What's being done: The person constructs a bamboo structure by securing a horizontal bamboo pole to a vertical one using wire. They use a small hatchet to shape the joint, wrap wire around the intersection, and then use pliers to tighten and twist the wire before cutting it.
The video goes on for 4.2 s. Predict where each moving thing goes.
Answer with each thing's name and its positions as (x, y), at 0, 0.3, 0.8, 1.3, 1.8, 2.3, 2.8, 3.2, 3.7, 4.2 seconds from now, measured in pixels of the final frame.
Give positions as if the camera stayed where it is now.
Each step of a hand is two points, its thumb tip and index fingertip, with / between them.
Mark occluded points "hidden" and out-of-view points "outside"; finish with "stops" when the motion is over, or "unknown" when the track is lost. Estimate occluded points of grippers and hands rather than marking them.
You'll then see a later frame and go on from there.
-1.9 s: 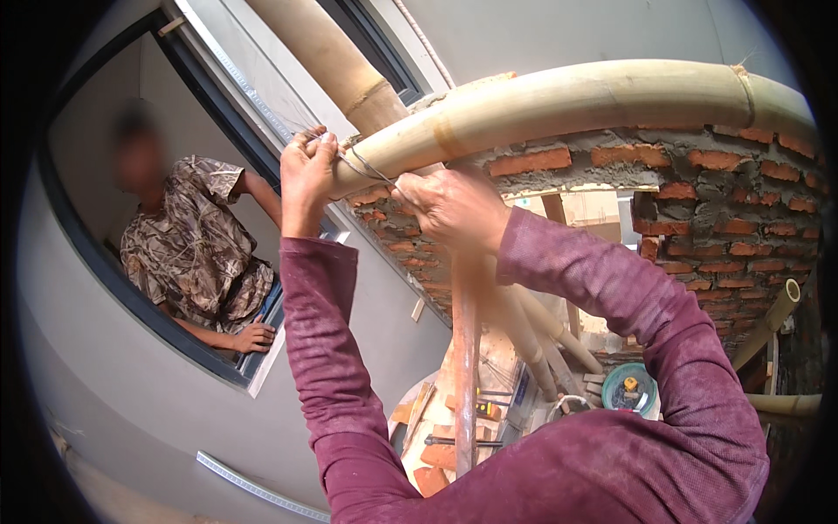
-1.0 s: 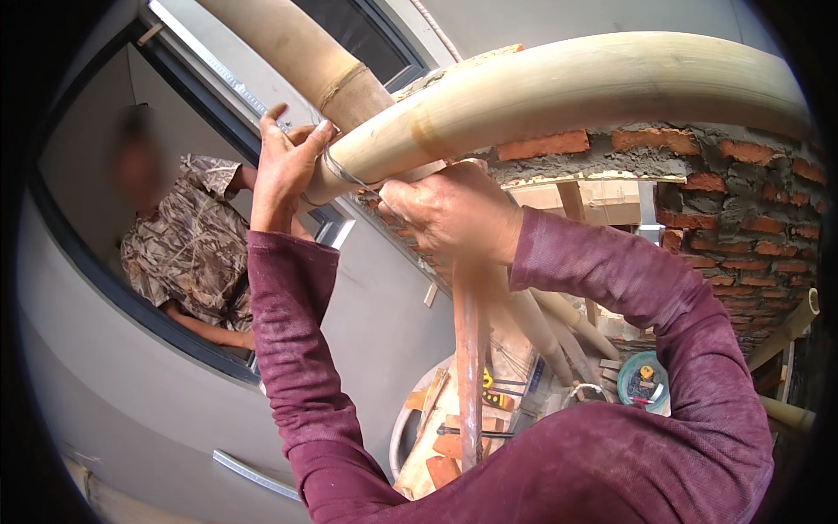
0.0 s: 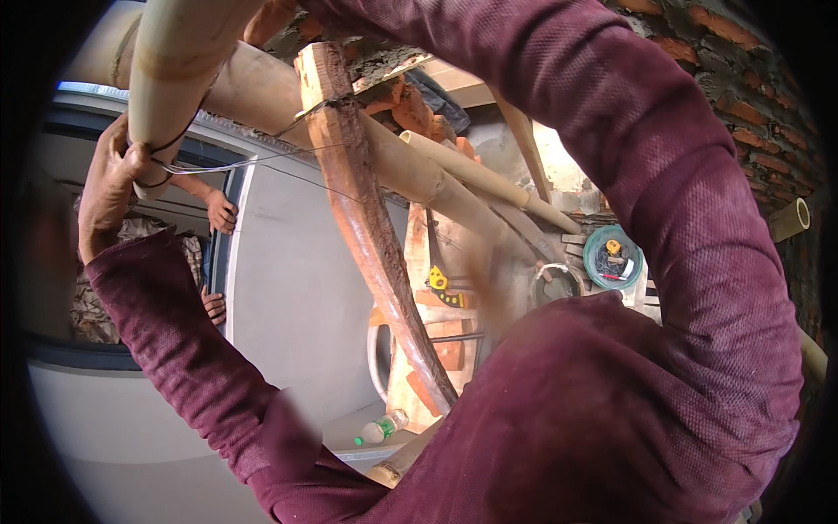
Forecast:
thin metal tie wire: (170, 165) (166, 162) (172, 156) (184, 134) (196, 105) (155, 102) (167, 148) (173, 134) (170, 149) (178, 145)
left hand: (143, 148)/(159, 107) (145, 143)/(151, 102) (144, 146)/(163, 89) (155, 127)/(128, 126) (155, 126)/(139, 130) (135, 126)/(133, 126) (189, 180)/(125, 147) (169, 154)/(144, 133) (167, 151)/(157, 142) (153, 160)/(141, 175)
right hand: (272, 23)/(273, 17) (279, 11)/(272, 5) (278, 6)/(260, 2) (287, 67)/(299, 78) (240, 99)/(246, 103) (271, 109)/(276, 121) (195, 124)/(194, 145) (198, 129)/(213, 151) (187, 161)/(211, 175) (206, 163)/(220, 159)

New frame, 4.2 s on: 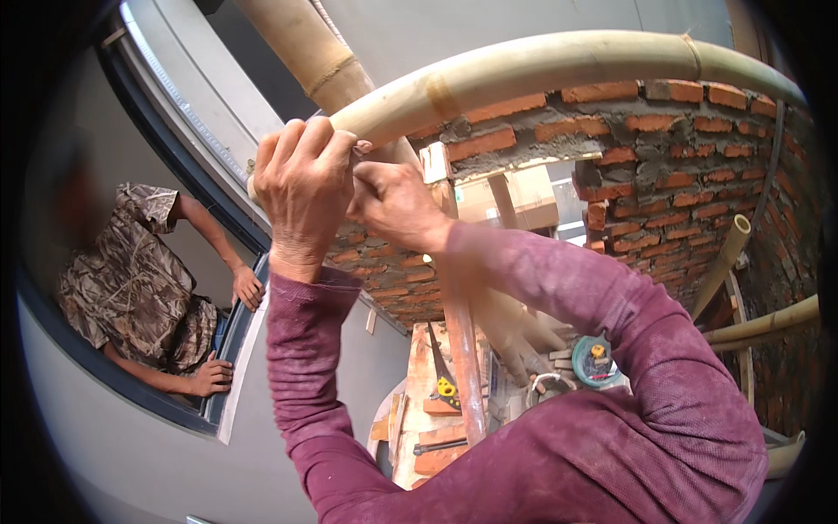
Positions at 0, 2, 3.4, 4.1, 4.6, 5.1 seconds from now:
thin metal tie wire: (357, 155) hidden hidden (337, 157) stops
blue-handled pincer pliers: hidden hidden hidden (608, 326) (481, 237) (428, 209)
left hand: (352, 147)/(341, 149) (489, 410)/(472, 368) (591, 452)/(591, 452) (327, 270)/(286, 265) (367, 162)/(309, 142) (391, 150)/(334, 124)
right hand: (355, 184)/(360, 189) (657, 387)/(652, 386) (500, 384)/(497, 382) (643, 332)/(610, 326) (549, 291)/(496, 258) (484, 265)/(452, 228)

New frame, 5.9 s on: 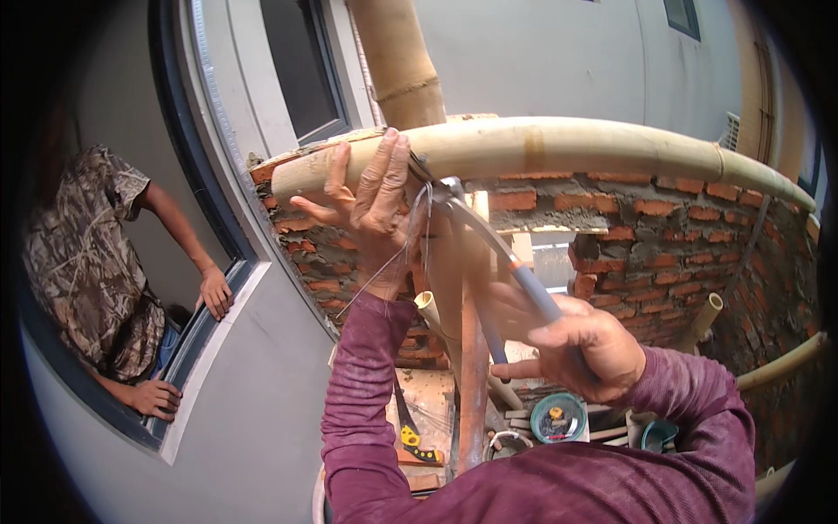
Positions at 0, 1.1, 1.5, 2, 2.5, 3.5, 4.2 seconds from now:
thin metal tie wire: (422, 178) (422, 178) (436, 179) (421, 170) (420, 167) (435, 164) (420, 168)
blue-handled pincer pliers: (495, 269) (462, 281) (483, 287) (501, 287) (505, 272) (529, 259) (501, 280)
left hand: (440, 189)/(409, 144) (438, 183)/(404, 142) (423, 179)/(400, 140) (457, 283)/(522, 262) (533, 258)/(516, 248) (577, 295)/(585, 265) (508, 330)/(573, 281)
right hand: (540, 341)/(495, 288) (482, 363)/(454, 322) (538, 383)/(529, 383) (573, 357)/(567, 371) (518, 391)/(544, 293) (559, 356)/(557, 315) (561, 386)/(500, 342)

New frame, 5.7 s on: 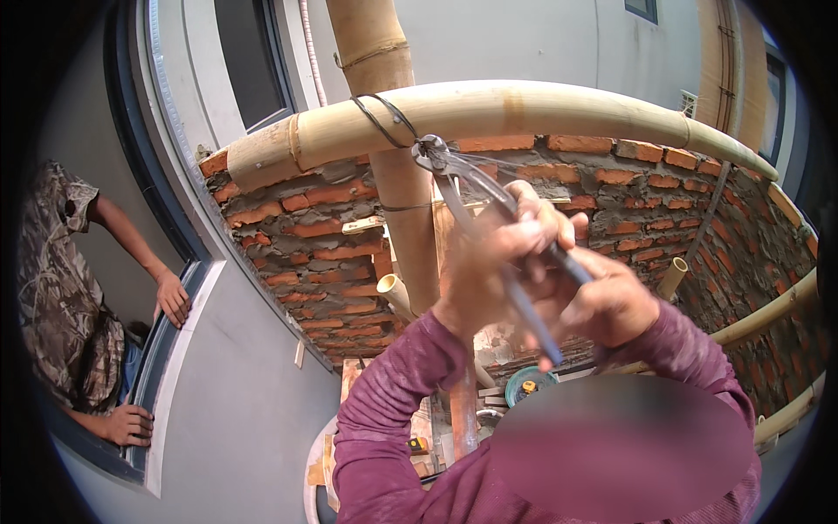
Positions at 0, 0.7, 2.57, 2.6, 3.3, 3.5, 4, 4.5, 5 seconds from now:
blue-handled pincer pliers: (495, 233) (521, 163) (473, 249) (472, 250) (464, 261) (464, 259) (466, 254) (464, 249) (474, 240)
left hand: (531, 232)/(527, 219) (578, 134)/(561, 144) (470, 225)/(475, 233) (468, 224)/(472, 234) (451, 236)/(457, 244) (454, 236)/(460, 241) (459, 244)/(456, 246) (441, 226)/(455, 258) (493, 226)/(492, 239)
right hand: (581, 311)/(533, 260) (614, 176)/(592, 137) (540, 294)/(504, 322) (557, 264)/(523, 292) (665, 124)/(650, 122) (674, 132)/(655, 125) (676, 135)/(656, 126) (688, 144)/(666, 130) (538, 374)/(550, 271)

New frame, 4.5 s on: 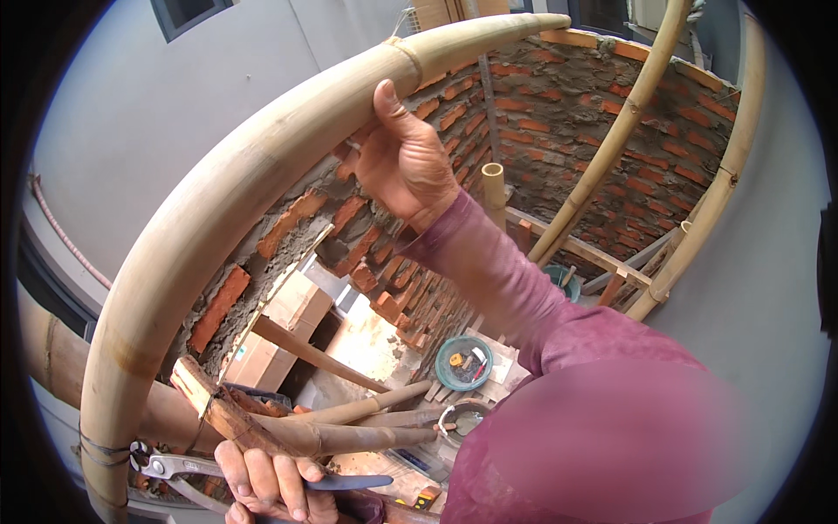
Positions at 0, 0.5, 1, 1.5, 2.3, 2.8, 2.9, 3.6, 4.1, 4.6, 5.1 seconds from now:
thin metal tie wire: (110, 455) hidden (123, 515) hidden hidden (115, 472) (112, 468) hidden hidden (108, 498) (108, 486)
blue-handled pincer pliers: (249, 487) (245, 477) (260, 471) (249, 490) (246, 486) (248, 440) (260, 428) (250, 478) (252, 474) (259, 465) (256, 451)
left hand: (215, 496)/(252, 503) (240, 466)/(255, 461) (257, 496)/(276, 460) (241, 494)/(287, 490) (245, 516)/(270, 482) (256, 457)/(272, 428) (239, 497)/(227, 434) (97, 446)/(92, 396) (178, 518)/(173, 462) (276, 485)/(286, 454) outside/(233, 455)
right hand: (397, 80)/(358, 86) (415, 518)/(326, 454) (417, 519)/(326, 470) outside/(328, 515) (353, 502)/(355, 518) (341, 490)/(320, 461) (336, 484)/(319, 463) outside/(337, 519) (322, 487)/outside (327, 482)/outside (303, 451)/(343, 500)

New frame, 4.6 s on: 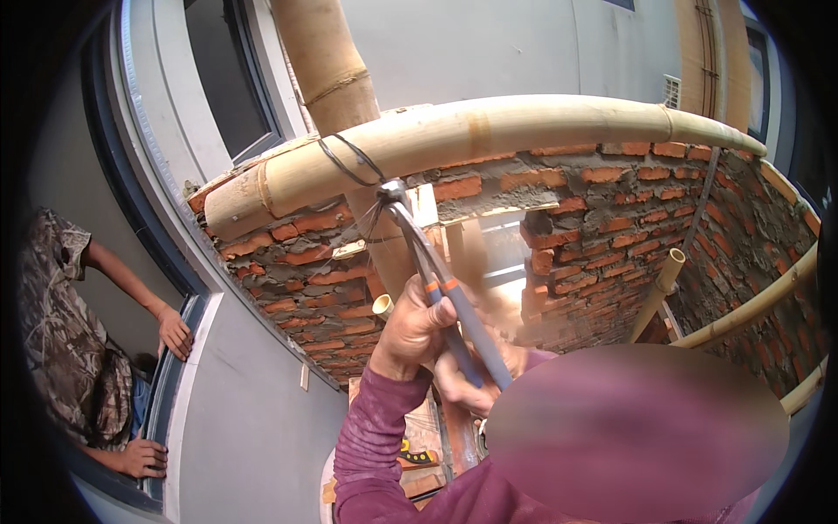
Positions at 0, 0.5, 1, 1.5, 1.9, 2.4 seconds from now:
thin metal tie wire: (360, 164) (362, 163) (355, 171) (432, 152) (495, 141) hidden
blue-handled pincer pliers: (440, 284) (440, 277) (436, 271) (429, 436) (560, 358) (612, 378)
left hand: (440, 305)/(459, 297) (372, 326)/(403, 272) (431, 244)/(445, 235) (188, 357)/(215, 366) (620, 218)/(597, 215) (657, 114)/(638, 99)
right hand: (479, 332)/(449, 385) (469, 306)/(466, 358) (473, 352)/(445, 308) (473, 442)/(420, 438) (595, 384)/(552, 373) (617, 397)/(611, 397)

